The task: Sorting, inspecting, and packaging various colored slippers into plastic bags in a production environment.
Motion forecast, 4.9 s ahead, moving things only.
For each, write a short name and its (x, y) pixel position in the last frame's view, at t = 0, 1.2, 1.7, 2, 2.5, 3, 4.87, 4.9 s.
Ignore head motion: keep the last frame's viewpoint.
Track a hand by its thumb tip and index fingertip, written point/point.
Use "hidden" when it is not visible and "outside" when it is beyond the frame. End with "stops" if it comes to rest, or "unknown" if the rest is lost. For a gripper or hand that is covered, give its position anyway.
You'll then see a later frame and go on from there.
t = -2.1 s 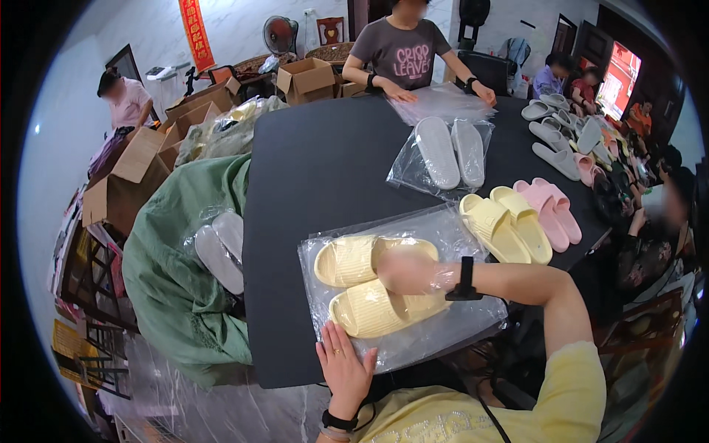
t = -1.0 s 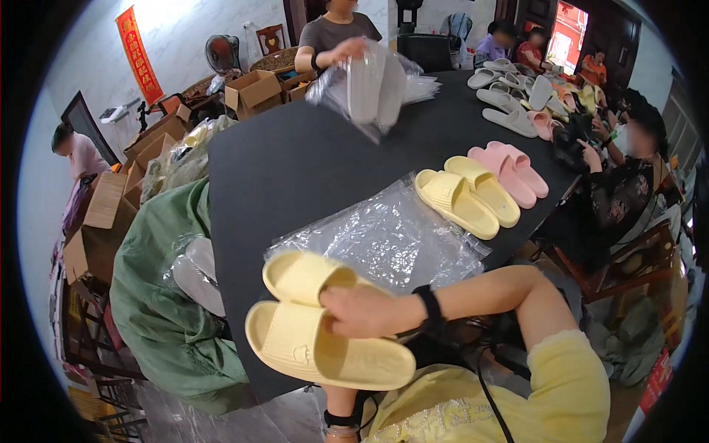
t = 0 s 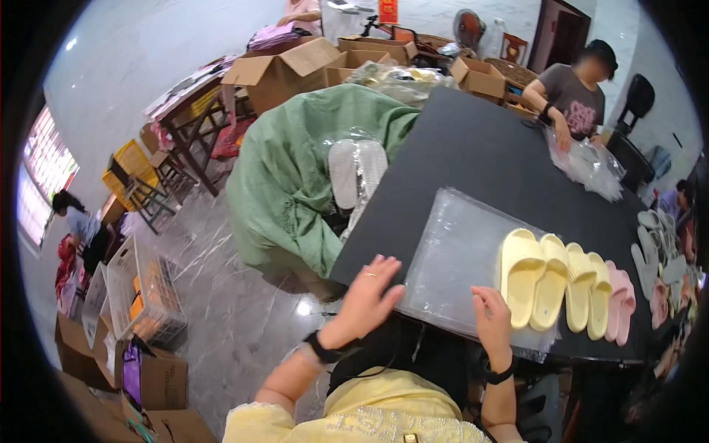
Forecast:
bagged pair of white slippers: (357, 172) (338, 137) (500, 168) (574, 205) stops
bagged pair of white slippers: hidden (359, 192) (359, 192) (359, 192) (366, 196) (369, 207) (465, 140) (465, 140)
left hand: (399, 290)/(397, 265) (340, 149)/(336, 149) (442, 151)/(441, 140) (355, 206)/(342, 211) (361, 228)/(364, 236) (365, 244)/(343, 245) (369, 208)/(345, 216) (371, 216)/(340, 227)
right hand: (475, 300)/(475, 291) (465, 313)/(462, 308) (464, 309)/(461, 302) (468, 318)/(465, 310) (473, 325)/(469, 319) (469, 314)/(466, 307) (472, 329)/(468, 321) (472, 331)/(469, 323)

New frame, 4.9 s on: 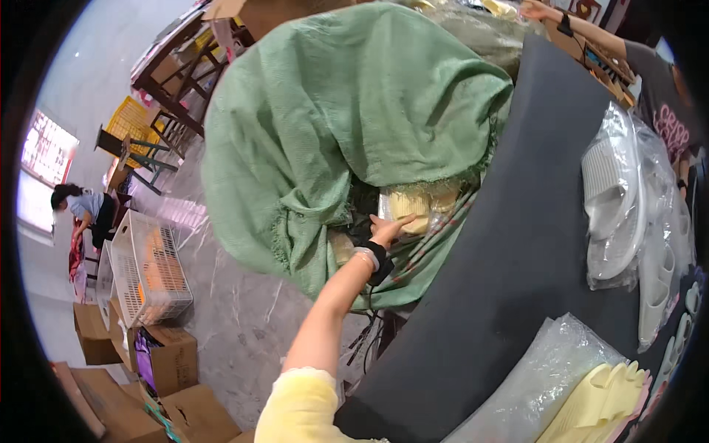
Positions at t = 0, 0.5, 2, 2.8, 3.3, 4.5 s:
large green woven sack: (346, 147) (346, 147) (346, 147) (346, 136) (338, 185) (303, 185)
bagged yellow and white slippers: (417, 207) (422, 204) (661, 248) stops
left hand: (413, 216)/(367, 216) (405, 209)/(402, 213) (415, 131)/(422, 143) (263, 106)/(270, 99) outside (123, 80)/(128, 78)
right hand: outside outside outside/(488, 442) outside/(487, 442) outside/(488, 437) outside

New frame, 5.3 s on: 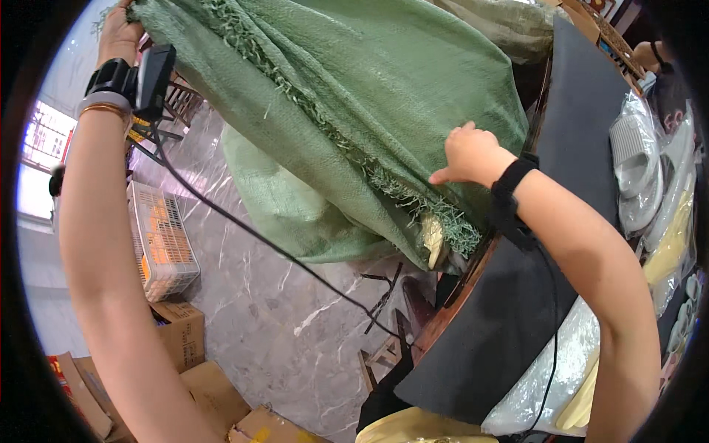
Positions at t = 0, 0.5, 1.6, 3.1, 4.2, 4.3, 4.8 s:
large green woven sack: (354, 133) (374, 147) (384, 126) (409, 143) (462, 135) (458, 133) (427, 139)
left hand: outside (258, 52)/(241, 60) (465, 270)/(460, 266) (391, 199)/(398, 189) (511, 214)/(509, 185) (512, 215)/(513, 184) (497, 205)/(492, 198)
right hand: (437, 176)/(462, 152) (528, 50)/(518, 50) outside (568, 51)/(553, 50) (648, 100)/(654, 80) (643, 104)/(650, 80) (554, 178)/(551, 163)

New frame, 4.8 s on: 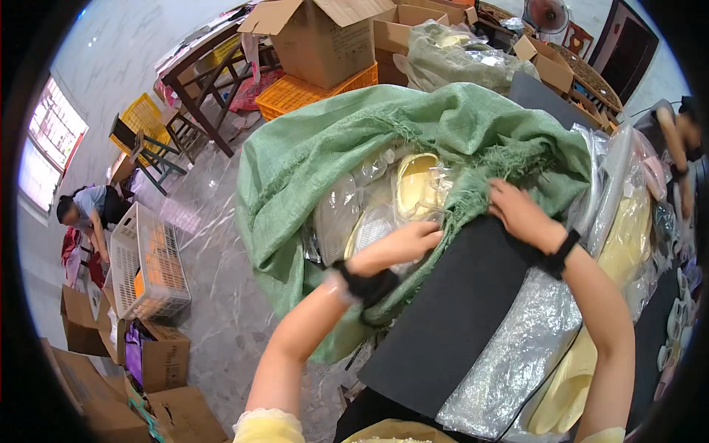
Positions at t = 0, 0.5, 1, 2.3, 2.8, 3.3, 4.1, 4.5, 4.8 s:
large green woven sack: (377, 188) (396, 179) stops
bunch of bagged white and yellow slippers: (382, 210) (373, 226) (365, 191) outside (601, 94) (574, 87) (593, 111) stops
left hand: (440, 237)/(440, 234) (337, 247)/(323, 248) (366, 248)/(357, 238) unknown
right hand: (489, 210)/(488, 199) (518, 263)/(517, 228) (532, 435)/(545, 414) (490, 409)/(499, 399) (480, 411)/(489, 401) (477, 412)/(486, 400) (492, 410)/(494, 403) (501, 411)/(501, 404) (503, 411)/(504, 404)

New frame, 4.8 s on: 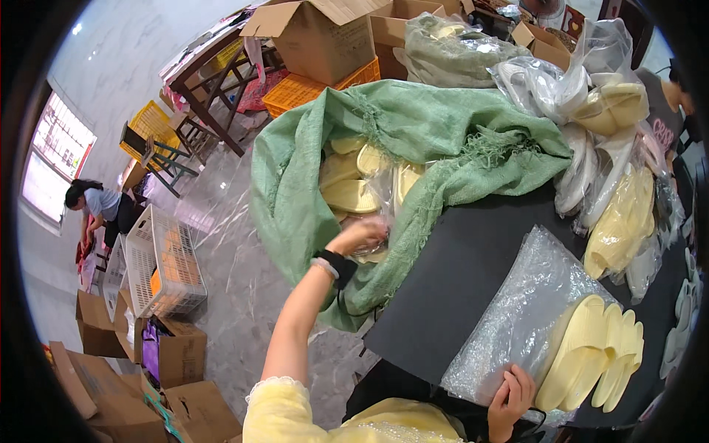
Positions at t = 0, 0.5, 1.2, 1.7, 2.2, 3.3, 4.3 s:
large green woven sack: (377, 183) (377, 177) (422, 157) stops
bagged yellow and black slippers: (350, 188) (350, 188) (352, 182) (344, 181) (389, 138) (640, 196) (635, 190)
left hand: (381, 233)/(388, 235) (289, 189)/(279, 189) (315, 192)/(317, 175) (301, 180)/(304, 173) (301, 129)/(307, 110) (634, 248)/(651, 232) (333, 248)/(314, 227)
right hand: (508, 384)/(509, 376) (511, 382)/(510, 373) (508, 388)/(507, 379) (507, 384)/(507, 375) (498, 382)/(502, 373) (485, 384)/(491, 374) (505, 382)/(507, 374)

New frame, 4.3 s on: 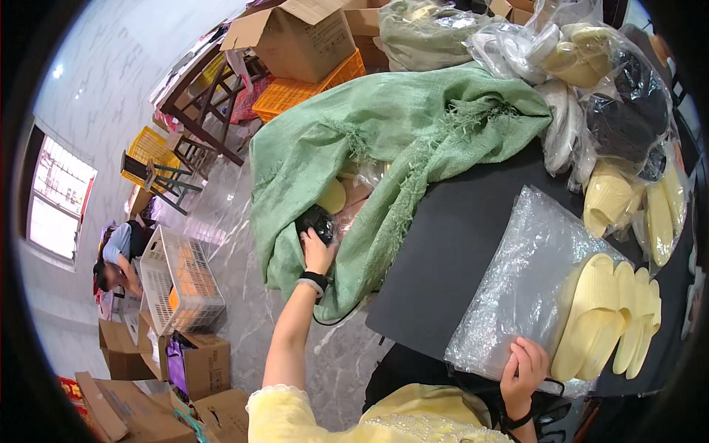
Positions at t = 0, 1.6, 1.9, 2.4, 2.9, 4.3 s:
pair of yellow slippers: (637, 321) (637, 321) (637, 321) (637, 321) (637, 321) (653, 328)
bagged yellow and black slippers: (323, 213) (305, 208) (300, 183) outside (672, 93) (646, 167)
left hand: (333, 243)/(312, 225) (292, 193)/(288, 186) (238, 163)/(233, 156) unknown
right hand: (517, 355)/(517, 348) (512, 356)/(513, 349) (509, 355)/(511, 346) (495, 353)/(501, 344) (490, 353)/(496, 343) (655, 324)/(652, 326)

